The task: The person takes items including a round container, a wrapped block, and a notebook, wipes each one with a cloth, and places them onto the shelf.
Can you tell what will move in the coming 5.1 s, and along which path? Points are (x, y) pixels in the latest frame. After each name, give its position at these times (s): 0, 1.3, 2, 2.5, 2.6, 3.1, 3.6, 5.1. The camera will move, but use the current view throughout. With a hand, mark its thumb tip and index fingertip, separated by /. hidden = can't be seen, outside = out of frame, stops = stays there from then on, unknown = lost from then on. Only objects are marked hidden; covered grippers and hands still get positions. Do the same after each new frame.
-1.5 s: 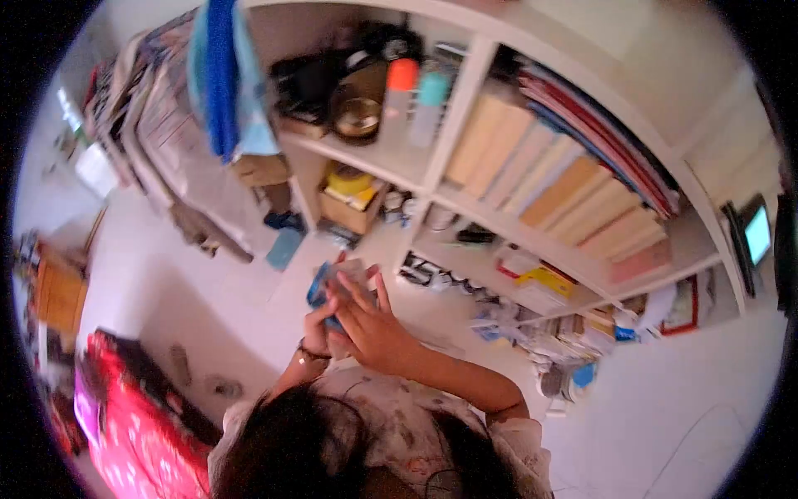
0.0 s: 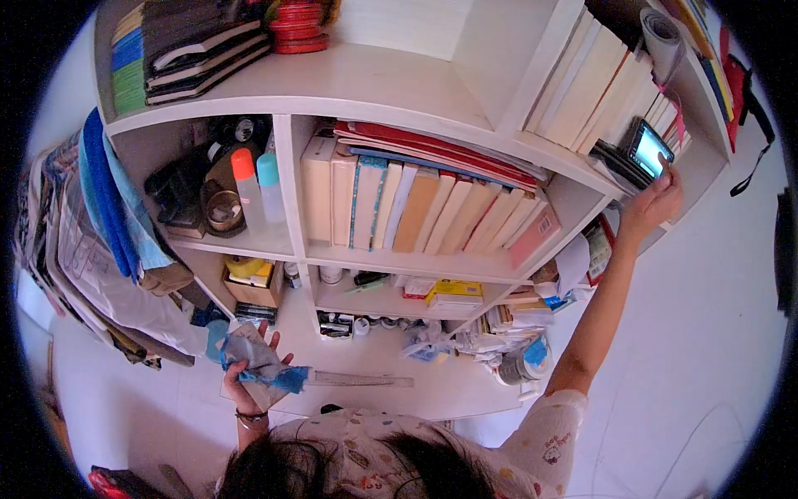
blue and grey cloth: (262, 364) (274, 358) (273, 358) (279, 357) (280, 355) (279, 355) (276, 355) (248, 343)
wrapped block with printed characters: (263, 390) (274, 385) (275, 386) (280, 384) (282, 384) (281, 385) (278, 385) hidden
left hand: (243, 366)/(250, 324) (259, 360)/(268, 326) (260, 359)/(264, 323) (266, 358)/(272, 323) (266, 356)/(272, 322) (267, 357)/(272, 322) (264, 356)/(270, 322) (234, 357)/(259, 324)
right hand: (667, 176)/(665, 163) (666, 178)/(679, 161) (655, 167)/(672, 150) (640, 208)/(641, 184) (658, 189)/(665, 175) (654, 186)/(652, 170) (653, 147)/(666, 131) (260, 369)/(251, 328)

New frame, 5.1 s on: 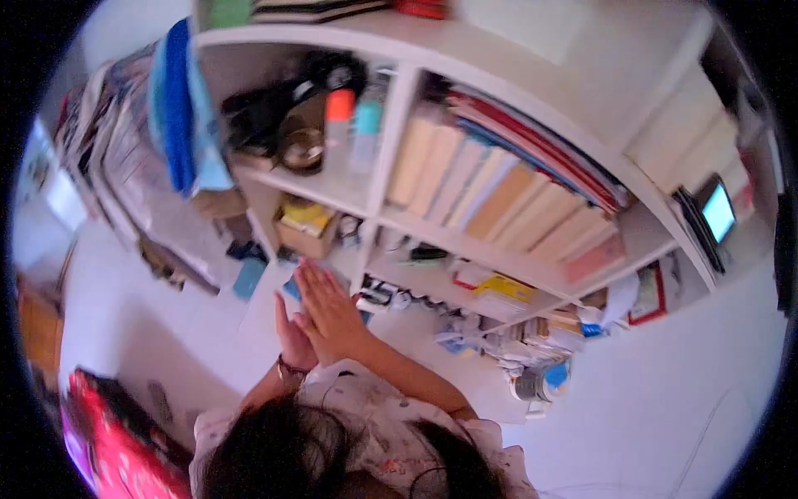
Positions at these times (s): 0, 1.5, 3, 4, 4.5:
blue and grey cloth: (294, 286) (316, 325) hidden hidden hidden
wrapped block with printed characters: hidden (293, 316) (288, 323) (303, 331) (316, 328)
left hand: (272, 296)/(310, 269) (292, 326)/(301, 281) (252, 311)/(267, 273) (276, 313)/(292, 282) (297, 310)/(314, 279)
right hand: (299, 315)/(302, 271) (306, 312)/(309, 312) (542, 479)/(591, 436) (532, 422)/(538, 391) (490, 320)/(493, 283)

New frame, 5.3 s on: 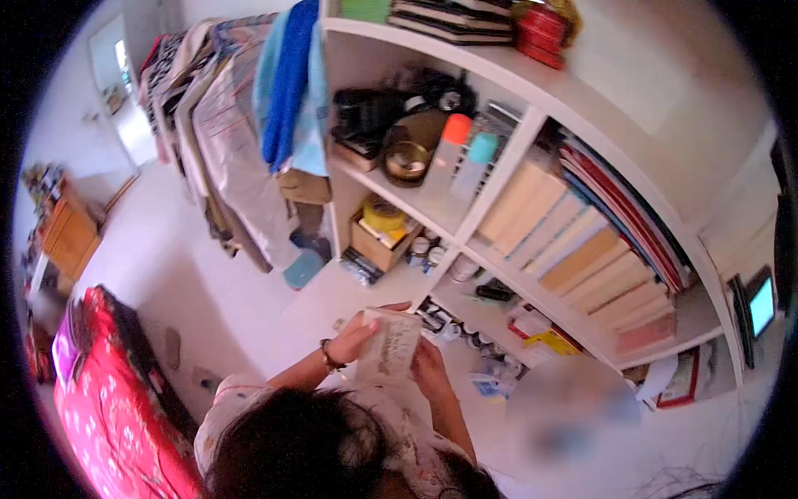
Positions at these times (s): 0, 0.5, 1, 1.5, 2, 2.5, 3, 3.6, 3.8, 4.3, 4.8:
blue and grey cloth: hidden (450, 343) (387, 351) (376, 367) (382, 366) (382, 362) (399, 376) (410, 355) (438, 321) (385, 319) (374, 310)
wrapped block with printed characters: (389, 346) (386, 339) (381, 331) (388, 337) (394, 336) (391, 332) (399, 333) (389, 327) (384, 327) (366, 295) (361, 294)
left hand: (376, 326)/(404, 304) (375, 318)/(399, 302) (371, 318)/(388, 303) (380, 341)/(394, 323) (387, 342)/(397, 328) (382, 339)/(385, 318) (390, 336)/(396, 320) (366, 320)/(377, 302) (372, 310)/(385, 295) (332, 281)/(368, 274) (331, 287)/(364, 276)
right hand: (415, 341)/(406, 335) (433, 337)/(446, 337) (408, 334)/(423, 319) (376, 347)/(377, 334) (379, 346)/(385, 337) (378, 341)/(391, 325) (387, 344)/(404, 330) (411, 312)/(413, 318) (464, 300)/(460, 295) (371, 346)/(364, 315) (365, 335)/(357, 307)

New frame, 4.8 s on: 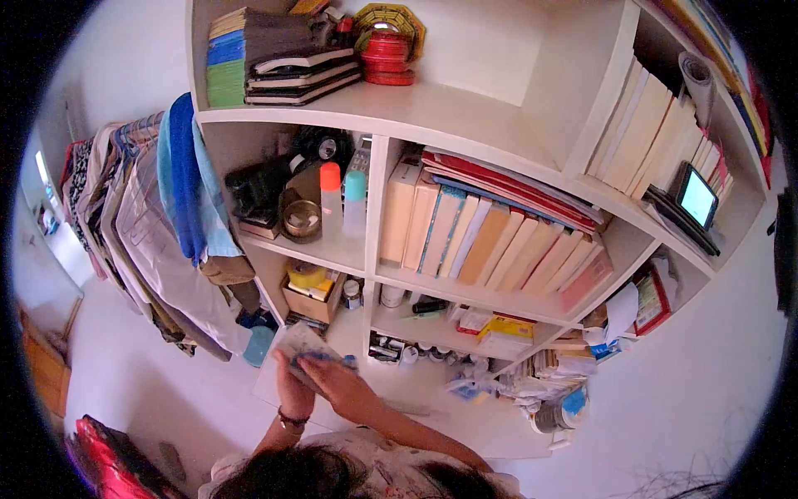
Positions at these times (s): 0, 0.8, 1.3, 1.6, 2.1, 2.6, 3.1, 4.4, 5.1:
blue and grey cloth: (319, 359) (316, 364) (314, 367) (305, 360) (307, 357) (312, 363) (316, 358) (336, 408) (333, 407)
wrapped block with printed characters: (303, 349) (304, 346) (301, 352) (312, 360) (307, 354) (311, 359) (320, 378) stops
left hand: (274, 351)/(300, 333) (261, 339)/(300, 324) (262, 349)/(298, 331) (278, 354)/(319, 344) (279, 349)/(315, 337) (286, 352)/(315, 340) (301, 357)/(330, 350) stops
right hand: (321, 384)/(303, 362) (315, 404)/(303, 369) (319, 401)/(304, 373) (315, 395)/(302, 367) (316, 396)/(306, 362) (319, 400)/(310, 369) (321, 393)/(318, 358) stops

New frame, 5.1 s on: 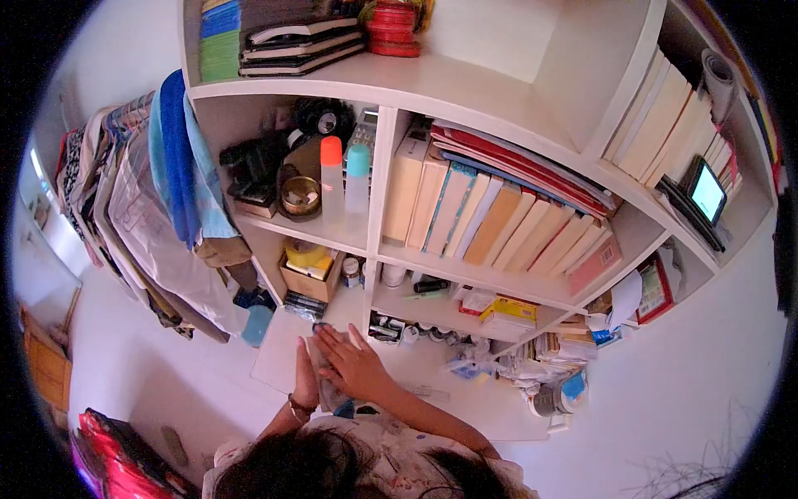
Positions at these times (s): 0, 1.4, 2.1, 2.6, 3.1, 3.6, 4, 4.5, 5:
blue and grey cloth: (334, 393) (318, 387) (329, 384) (319, 386) (326, 382) (322, 386) (315, 387) (342, 387) (368, 377)
wrapped block with printed characters: (318, 358) (306, 338) (318, 355) (318, 344) (318, 352) (329, 344) (322, 343) (318, 341) (340, 368)
left hand: (295, 340)/(327, 332) (278, 326)/(312, 319) (299, 332)/(334, 330) (283, 331)/(319, 326) (293, 323)/(329, 324) (299, 326)/(336, 329) (292, 328)/(332, 325) (294, 330)/(318, 323) (326, 352)/(324, 321)
right hand: (321, 372)/(317, 337) (316, 376)/(313, 343) (328, 364)/(325, 332) (325, 382)/(317, 352) (334, 356)/(331, 323) (329, 382)/(321, 347) (334, 384)/(323, 362) (357, 366)/(346, 340) (363, 347)/(345, 355)

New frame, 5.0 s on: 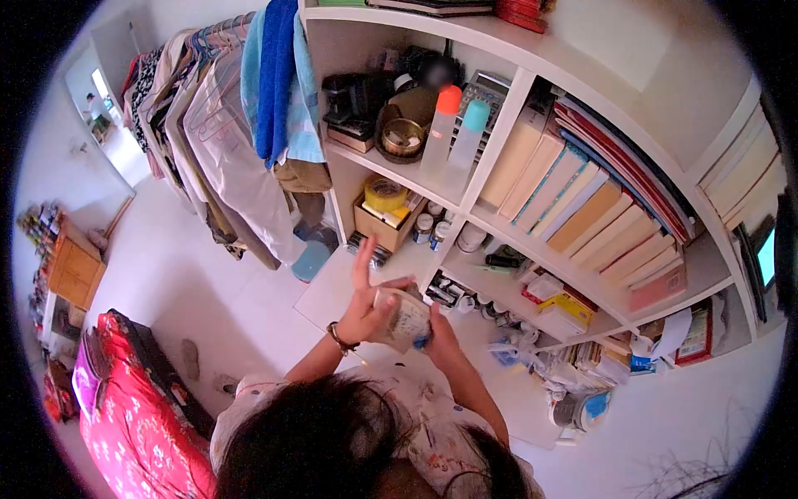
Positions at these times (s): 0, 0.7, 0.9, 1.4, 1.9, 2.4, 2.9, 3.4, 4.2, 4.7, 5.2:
blue and grey cloth: (421, 334) (417, 314) (405, 296) (376, 290) (404, 295) (398, 296) (387, 281) (397, 286) (367, 308) (364, 308) (376, 288)
wrapped block with printed characters: (399, 318) (409, 294) (385, 294) (362, 282) (372, 286) (378, 296) (381, 312) (369, 296) (365, 280) (375, 279) (384, 292)
left hand: (395, 298)/(398, 267) (384, 283)/(370, 252) (380, 304)/(391, 271) (336, 279)/(390, 265) (329, 275)/(380, 257) (340, 276)/(393, 267) (354, 282)/(397, 276) (337, 274)/(384, 265) (332, 273)/(381, 263) (341, 272)/(391, 265) (347, 273)/(395, 268)
right hand: (427, 303)/(404, 308) (404, 310)/(411, 299) (380, 331)/(397, 301) (377, 318)/(386, 289) (387, 315)/(404, 302) (388, 322)/(407, 298) (388, 309)/(399, 275) (392, 308)/(406, 277) (374, 330)/(377, 292) (370, 335)/(363, 299) (381, 316)/(384, 280)

